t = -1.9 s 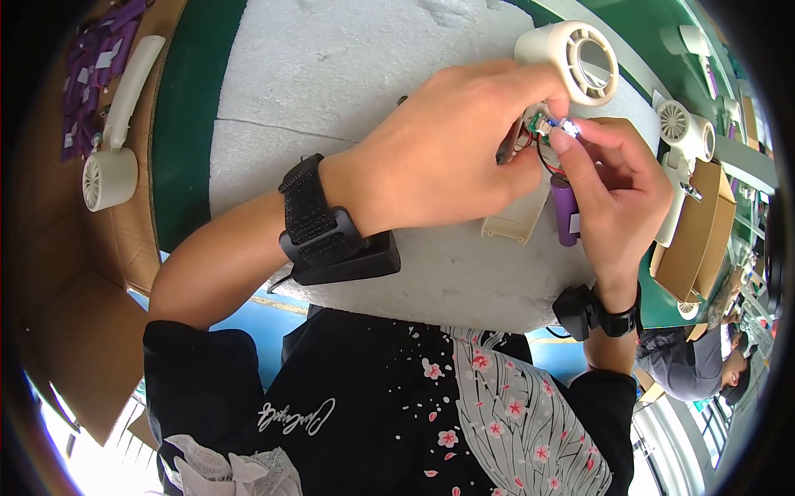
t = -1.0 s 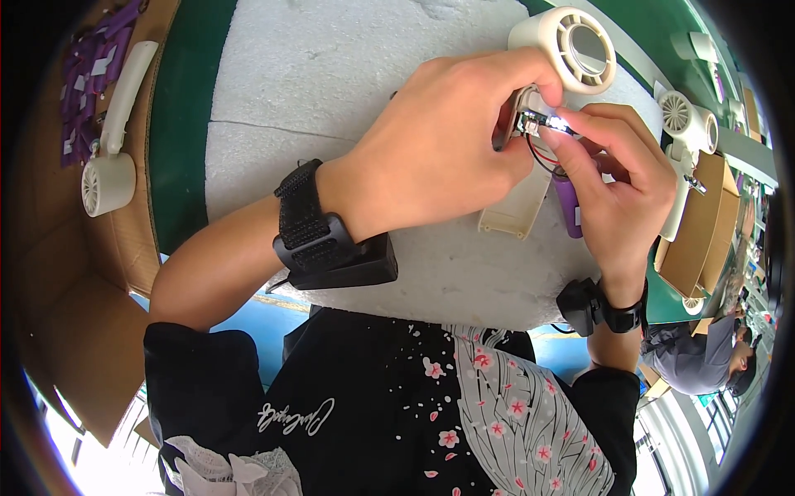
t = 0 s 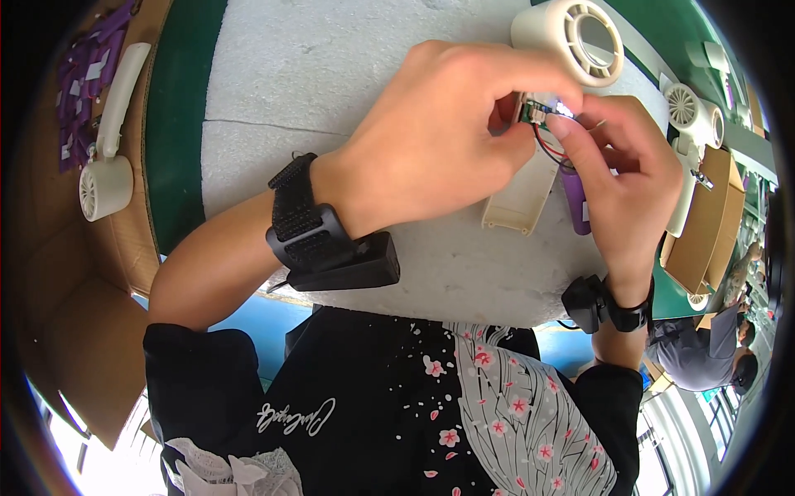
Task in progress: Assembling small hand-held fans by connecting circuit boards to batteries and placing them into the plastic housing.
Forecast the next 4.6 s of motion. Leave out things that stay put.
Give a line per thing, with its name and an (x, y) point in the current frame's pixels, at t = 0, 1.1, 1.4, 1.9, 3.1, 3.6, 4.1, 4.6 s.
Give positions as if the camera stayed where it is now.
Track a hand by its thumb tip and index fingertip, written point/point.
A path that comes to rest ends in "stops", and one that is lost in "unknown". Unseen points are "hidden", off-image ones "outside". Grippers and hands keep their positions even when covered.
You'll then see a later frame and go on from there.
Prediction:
cream hand-held fan housing: (547, 99) (522, 88) (526, 80) (527, 82) (538, 80) (532, 72) (531, 71) (520, 53)
purple battery pack: (576, 202) (584, 149) (586, 142) (575, 139) (584, 146) (590, 147) (586, 206) (594, 202)
small green circuit board: (547, 113) (518, 116) (521, 109) (526, 102) (533, 103) (531, 101) (529, 100) (522, 84)
left hand: (507, 124)/(557, 104) (488, 121)/(539, 102) (491, 122)/(541, 100) (494, 117)/(542, 92) (511, 114)/(553, 92) (503, 106)/(548, 87) (492, 109)/(545, 85) (493, 108)/(538, 66)
right hand: (559, 128)/(572, 107) (585, 174)/(598, 157) (584, 170)/(593, 158) (573, 181)/(576, 176) (606, 158)/(613, 146) (662, 108)/(670, 64) (569, 210)/(557, 119) (594, 280)/(559, 115)

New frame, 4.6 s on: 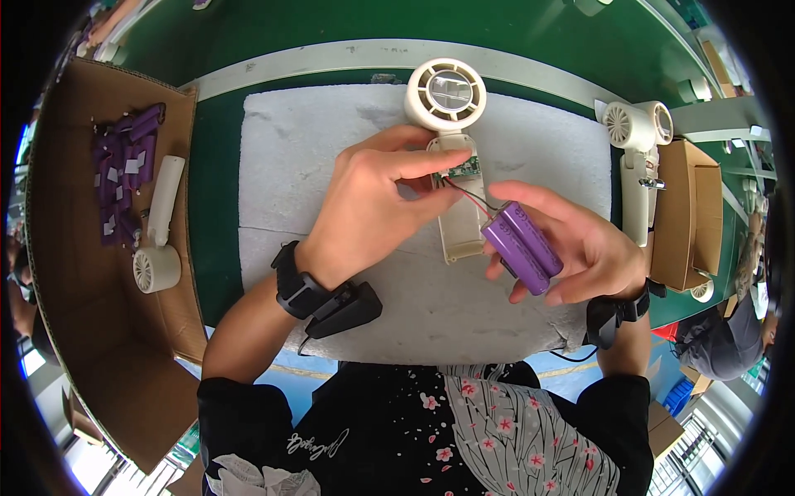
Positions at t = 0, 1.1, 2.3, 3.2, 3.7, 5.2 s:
cream hand-held fan housing: (452, 144) (448, 147) (452, 143) (463, 142) (463, 139) outside
purple battery pack: (522, 248) (473, 233) (474, 219) (472, 218) (468, 214) (537, 17)
left hand: (442, 193)/(467, 150) (451, 186)/(469, 154) (450, 184)/(476, 155) (468, 211)/(481, 157) (465, 209)/(479, 153) (261, 57)/(248, 36)
right hand: (542, 308)/(490, 185) (489, 280)/(474, 192) (496, 257)/(490, 220) (490, 254)/(489, 173) (489, 258)/(484, 163) outside

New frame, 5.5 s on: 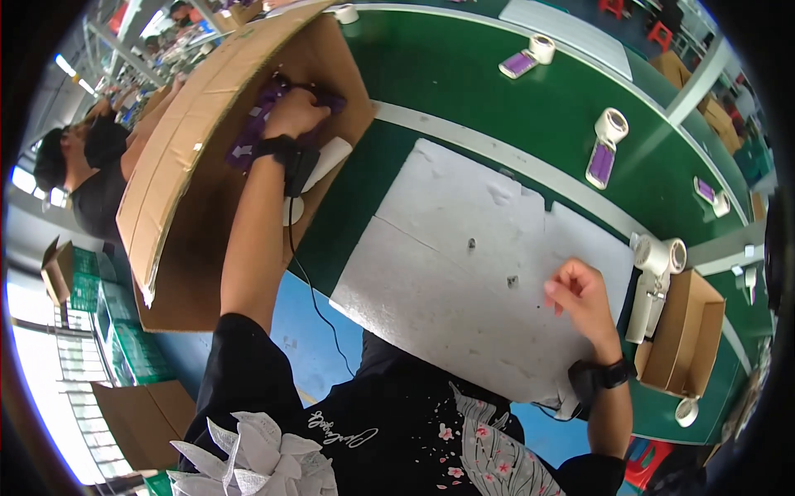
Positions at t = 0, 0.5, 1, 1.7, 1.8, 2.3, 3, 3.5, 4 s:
cream hand-held fan housing: (316, 174) (316, 174) (316, 174) (305, 167) (308, 146) (590, 277) (561, 255) stops
purple battery pack: hidden hidden hidden (567, 290) (570, 298) (570, 307) (575, 301) (569, 304) (568, 303)
small green circuit board: hidden hidden hidden hidden hidden (591, 241) (530, 276) (537, 272) (541, 278)
left hand: (328, 112)/(316, 104) (322, 128)/(310, 113) (516, 241)/(530, 187) (305, 187)/(294, 151) (323, 172)/(307, 135) (562, 275)/(591, 256) (513, 283)/(536, 274) (519, 279)/(546, 270) (531, 286)/(551, 278)
right hand: (550, 286)/(556, 298) (564, 269)/(570, 301) (575, 272)/(554, 256) (572, 267)/(567, 267) (561, 280)/(565, 279) (570, 276)/(576, 276) (555, 285)/(577, 286) (549, 296)/(561, 287) (550, 297)/(559, 283)

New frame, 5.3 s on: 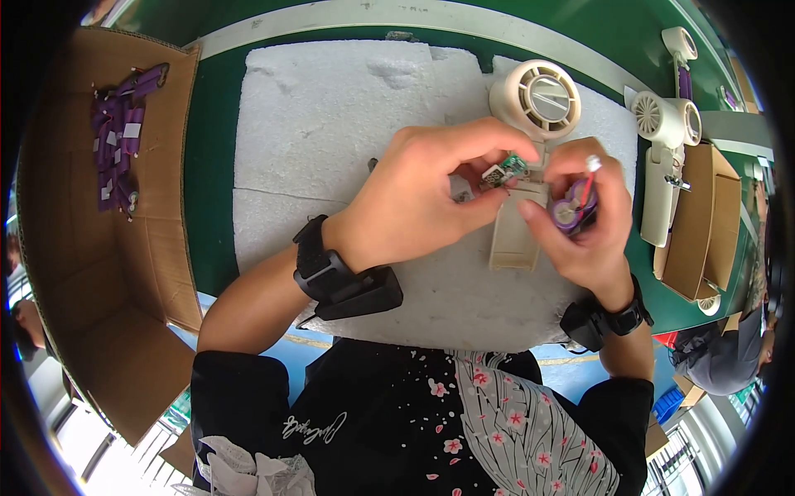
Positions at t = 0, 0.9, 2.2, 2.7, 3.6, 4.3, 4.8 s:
purple battery pack: (574, 208) hidden (542, 226) (554, 223) hidden (536, 239) (538, 235)
small green circuit board: (504, 171) (493, 157) (496, 167) (493, 170) (510, 166) (525, 168) (527, 168)
left hand: (496, 196)/(526, 163) (503, 184)/(507, 178) (481, 194)/(505, 158) (485, 200)/(503, 158) (481, 192)/(520, 151) (480, 185)/(519, 151) (485, 176)/(517, 158)
right hand: (518, 204)/(540, 179) (518, 200)/(521, 173) (513, 207)/(510, 191) (521, 201)/(517, 184) (520, 201)/(516, 190) (517, 190)/(534, 148) (518, 184)/(529, 145)

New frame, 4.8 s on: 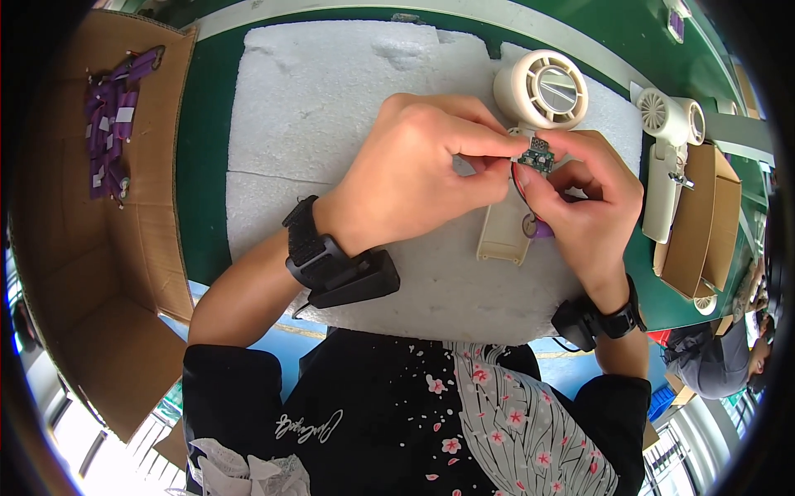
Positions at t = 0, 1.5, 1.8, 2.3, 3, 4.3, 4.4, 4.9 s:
cream hand-held fan housing: (524, 144) (525, 146) (523, 148) (525, 146) (525, 146) (508, 128) stops
purple battery pack: (540, 227) (540, 227) (540, 227) (540, 227) (540, 227) (548, 192) (546, 189) (542, 189)
small green circuit board: (534, 156) (530, 157) (526, 164) (530, 159) (532, 157) (509, 151) (506, 149) (501, 141)
left hand: (491, 163)/(526, 146) (502, 184)/(526, 141) (500, 183)/(528, 142) (503, 182)/(521, 139) (504, 171)/(539, 140) (478, 164)/(521, 145) (479, 163)/(520, 144) (483, 155)/(522, 135)
right hand: (524, 173)/(537, 133) (535, 167)/(544, 152) (531, 174)/(540, 153) (539, 169)/(548, 145) (535, 168)/(551, 150) (563, 225)/(568, 209) (561, 222)/(567, 207) (561, 213)/(563, 200)

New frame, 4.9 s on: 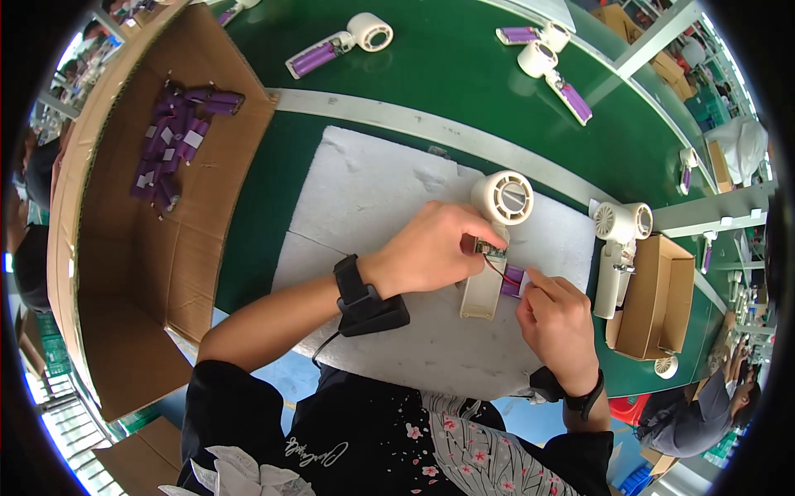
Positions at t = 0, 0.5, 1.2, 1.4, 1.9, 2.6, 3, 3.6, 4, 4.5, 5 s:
cream hand-held fan housing: (493, 238) (497, 234) (499, 234) (494, 232) (492, 218) (494, 222) stops
purple battery pack: (514, 283) (514, 281) (517, 282) (523, 279) (515, 273) (534, 299) (535, 302) (487, 294) (487, 291) (490, 284) (489, 284)
small green circuit board: (488, 248) (493, 246) (493, 244) (488, 243) (488, 230) (491, 238) (492, 241) (499, 246) (498, 245) (492, 243) (492, 243)
white adhesive backing paper: (525, 283) (524, 283) (529, 281) (542, 273) (556, 178) stops
left hand: (475, 257)/(503, 244) (471, 256)/(501, 243) (474, 253)/(503, 243) (469, 251)/(498, 241) (472, 239)/(499, 225) (473, 251)/(500, 229) (475, 249)/(502, 231) (473, 245)/(500, 237) (474, 242)/(501, 235) (477, 249)/(503, 235) (471, 272)/(498, 237)
right hand: (528, 301)/(530, 291) (529, 299)/(534, 294) (535, 301)/(539, 295) (561, 273)/(564, 268) (509, 274)/(518, 244) (549, 342)/(517, 249) (547, 342)/(521, 251) (484, 330)/(494, 264) (487, 326)/(496, 277) (491, 323)/(500, 290) (487, 321)/(500, 293)

